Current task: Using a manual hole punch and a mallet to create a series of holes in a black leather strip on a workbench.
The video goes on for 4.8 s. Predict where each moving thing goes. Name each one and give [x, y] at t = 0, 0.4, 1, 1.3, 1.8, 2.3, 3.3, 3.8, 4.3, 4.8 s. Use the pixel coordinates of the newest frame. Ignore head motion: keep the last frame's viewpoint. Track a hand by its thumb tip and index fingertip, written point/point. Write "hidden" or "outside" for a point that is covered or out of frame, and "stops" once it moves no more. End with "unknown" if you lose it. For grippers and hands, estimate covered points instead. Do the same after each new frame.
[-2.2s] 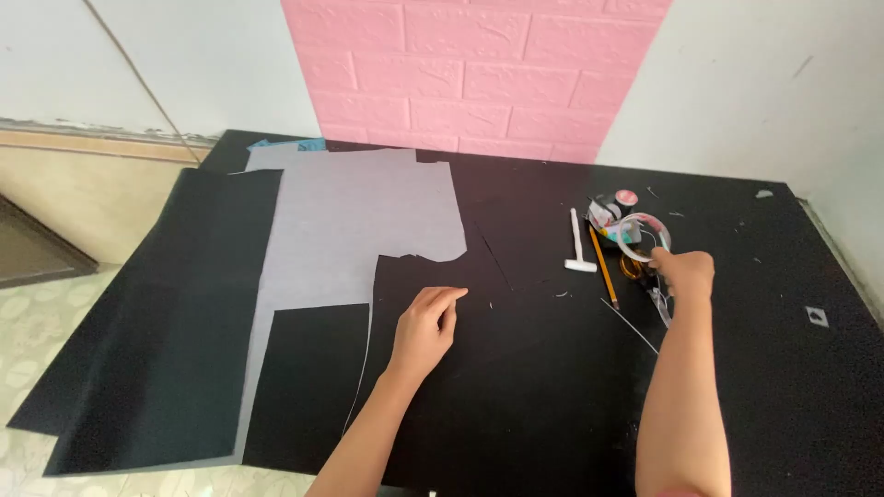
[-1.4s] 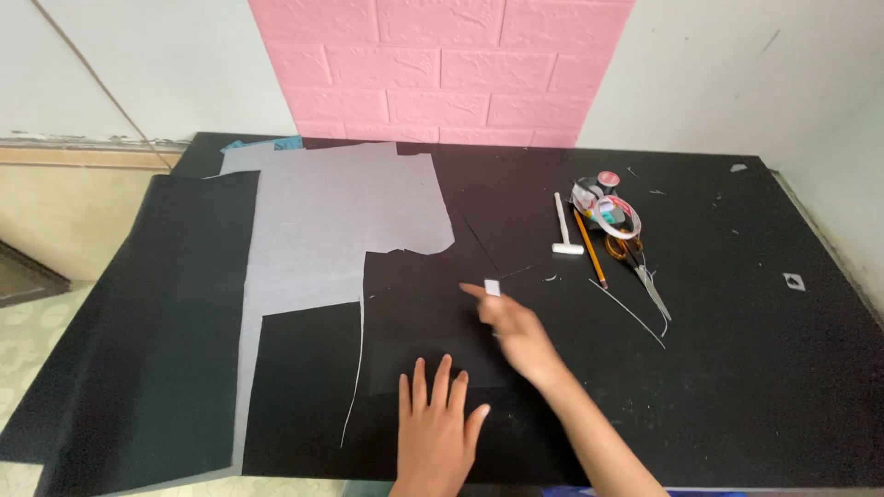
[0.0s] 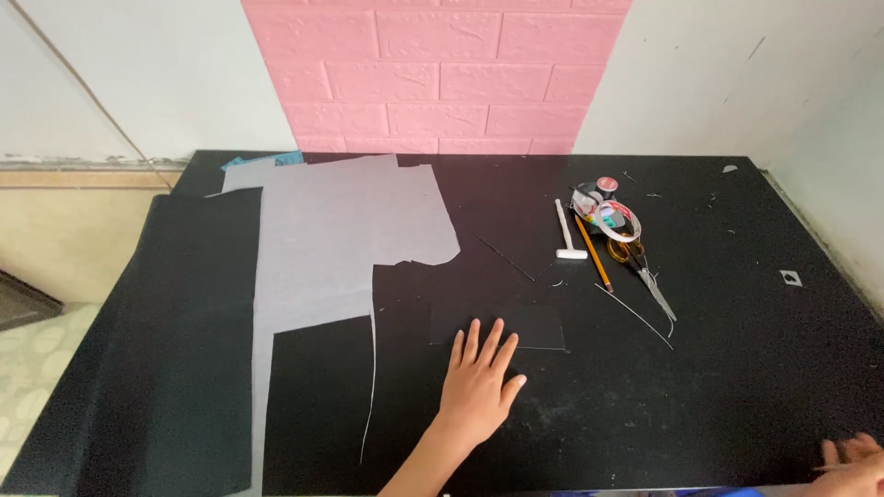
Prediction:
white mallet: [566, 235] [566, 235] [566, 235] [566, 235] [566, 235] [566, 235] [566, 235] [563, 234] [564, 209] [551, 224]
metal hole punch: [651, 335] [608, 292] [478, 304] [464, 314] stops
black leather strip: [497, 327] [508, 329] [516, 313] stops
left hand: [525, 376]/[515, 336] [433, 327]/[441, 306] [456, 326]/[461, 310] [458, 334]/[458, 312] [458, 335]/[458, 311] [457, 333]/[459, 309] [468, 324]/[468, 314] [467, 330]/[463, 324] [463, 336]/[455, 331] [466, 336]/[460, 332]
right hand: outside/[856, 441] [604, 282]/[591, 294] [467, 301]/[473, 315] [451, 314]/[462, 326] [452, 318]/[464, 331] [451, 326]/[470, 337] [519, 280]/[513, 279] [582, 243]/[560, 242] [557, 210]/[561, 201] [542, 246]/[541, 242]

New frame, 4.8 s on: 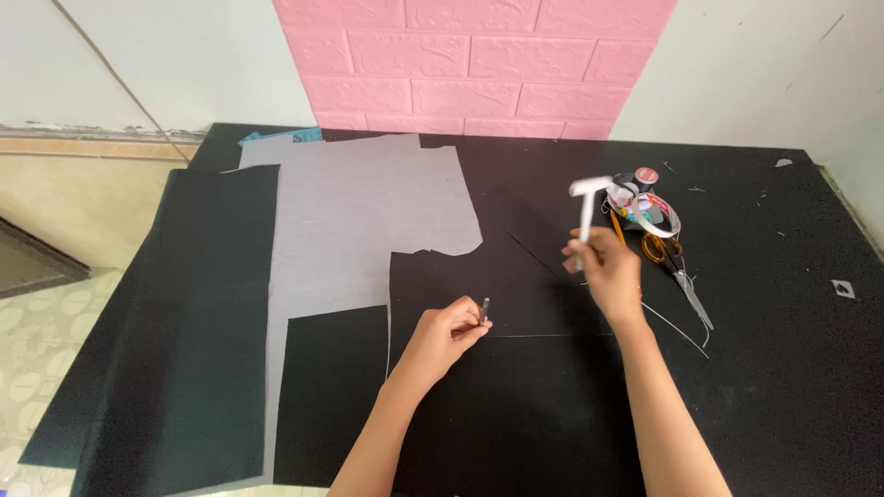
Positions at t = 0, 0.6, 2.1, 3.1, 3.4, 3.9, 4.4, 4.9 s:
white mallet: [586, 218] [524, 325] [516, 332] [517, 331] [520, 329] [530, 328] [547, 329] [529, 329]
right hand: [573, 241]/[572, 236] [550, 375]/[531, 364] [542, 381]/[538, 378] [541, 383]/[538, 382] [547, 381]/[540, 373] [547, 382]/[542, 365] [567, 385]/[550, 378] [546, 392]/[547, 394]

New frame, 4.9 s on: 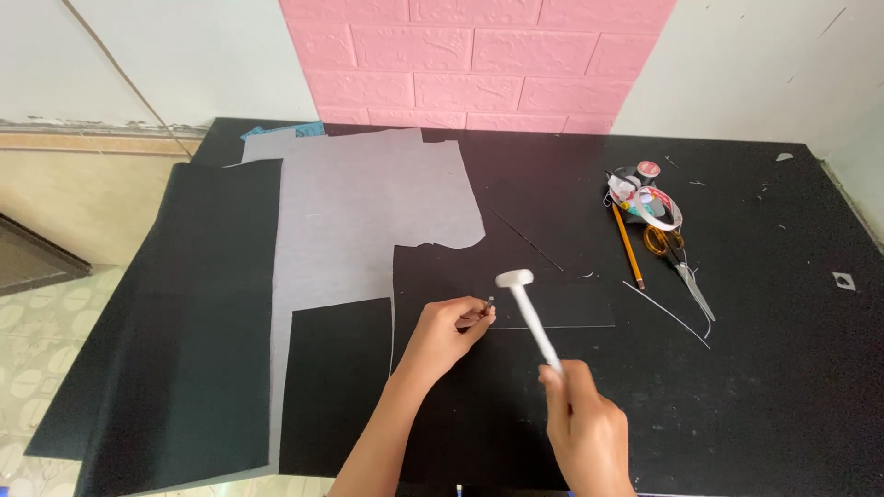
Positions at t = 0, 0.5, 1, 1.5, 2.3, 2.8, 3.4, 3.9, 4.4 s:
white mallet: [532, 319] [525, 322] [528, 321] [547, 317] [516, 320] [535, 319] [520, 326] [557, 297] [563, 314]
right hand: [549, 381]/[550, 384] [548, 377]/[547, 386] [559, 377]/[550, 379] [568, 380]/[561, 382] [541, 382]/[540, 396] [550, 382]/[548, 387] [553, 381]/[549, 393] [575, 345]/[578, 362] [546, 328]/[560, 305]

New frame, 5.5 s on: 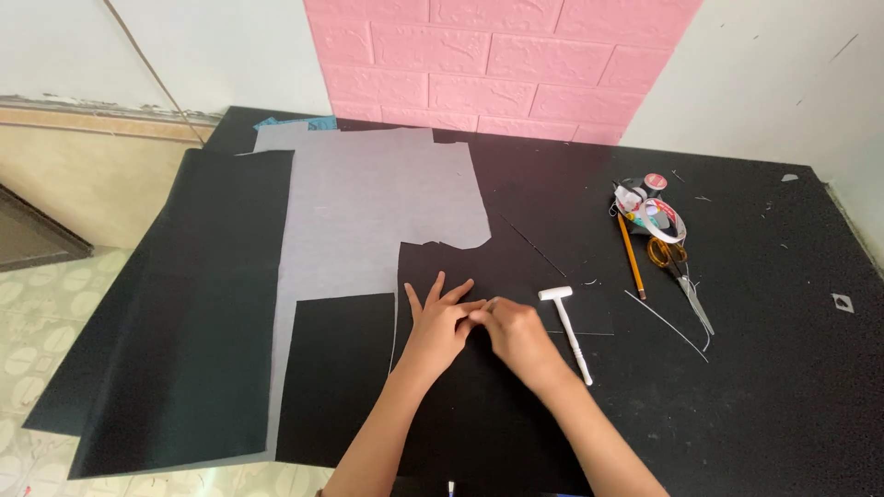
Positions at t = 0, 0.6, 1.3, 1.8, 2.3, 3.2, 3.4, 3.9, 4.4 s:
metal hole punch: [485, 312] [506, 304] [496, 305] [496, 306] [492, 308] [490, 308] [496, 307] stops
left hand: [477, 316]/[485, 305] [480, 320]/[486, 303] [478, 319]/[485, 304] [478, 320]/[485, 304] [470, 316]/[483, 302] [495, 316]/[498, 307] [498, 323]/[502, 317] [484, 324]/[491, 317] [481, 323]/[490, 318]
right hand: [470, 312]/[486, 330] [491, 304]/[497, 319] [479, 305]/[489, 321] [480, 307]/[488, 322] [480, 314]/[490, 327] [581, 352]/[577, 348] [593, 357]/[581, 349] [488, 316]/[495, 312] [491, 314]/[496, 313]

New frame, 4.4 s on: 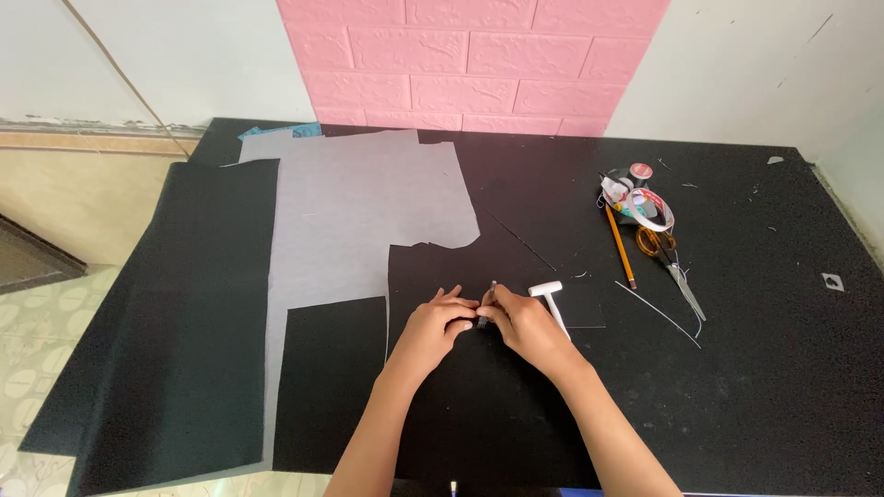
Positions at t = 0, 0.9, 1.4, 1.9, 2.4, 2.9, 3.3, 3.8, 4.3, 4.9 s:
white mallet: [557, 318] [557, 318] [557, 318] [557, 314] [581, 302] [524, 329] [531, 313] [523, 321] [541, 319] [529, 323]
left hand: [472, 322]/[481, 317] [473, 323]/[481, 315] [473, 301]/[488, 281] [491, 307]/[490, 303] [490, 318]/[490, 313] [489, 321]/[488, 318] stops
right hand: [482, 312]/[487, 311] [481, 315]/[489, 316] [480, 316]/[488, 318] [555, 332]/[560, 323] [600, 347]/[602, 344] [544, 390]/[535, 395] [549, 380]/[553, 390] [552, 382]/[555, 390] [572, 386]/[564, 397] [567, 384]/[564, 397]

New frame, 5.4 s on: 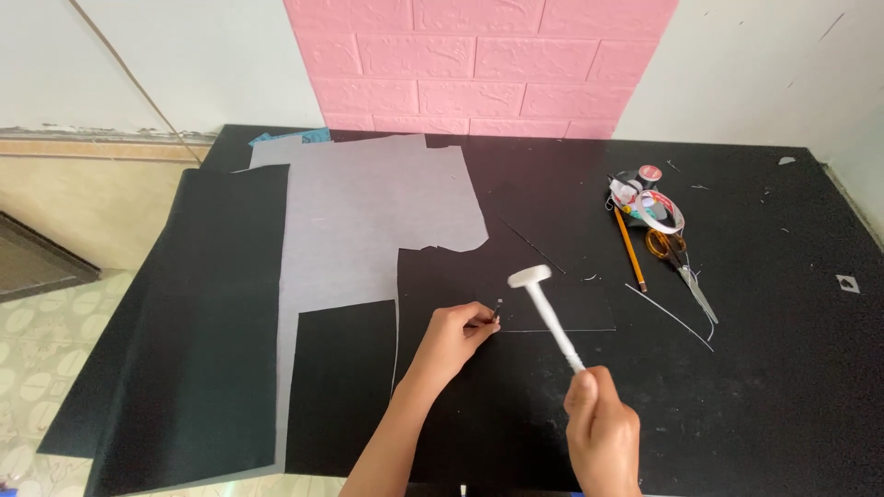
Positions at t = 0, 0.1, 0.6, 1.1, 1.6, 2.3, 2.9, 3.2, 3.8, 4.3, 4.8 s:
white mallet: [550, 319] [560, 314] [545, 326] [547, 321] [526, 334] [548, 323] [542, 324] [553, 321] [553, 327] [531, 324] [541, 322]
right hand: [584, 380]/[573, 403] [587, 371]/[576, 413] [569, 392]/[568, 406] [564, 390]/[572, 399] [559, 392]/[570, 409] [577, 391]/[582, 409] [573, 389]/[581, 407] [574, 388]/[587, 405] [583, 393]/[583, 403] [564, 385]/[567, 400] [575, 379]/[575, 394]

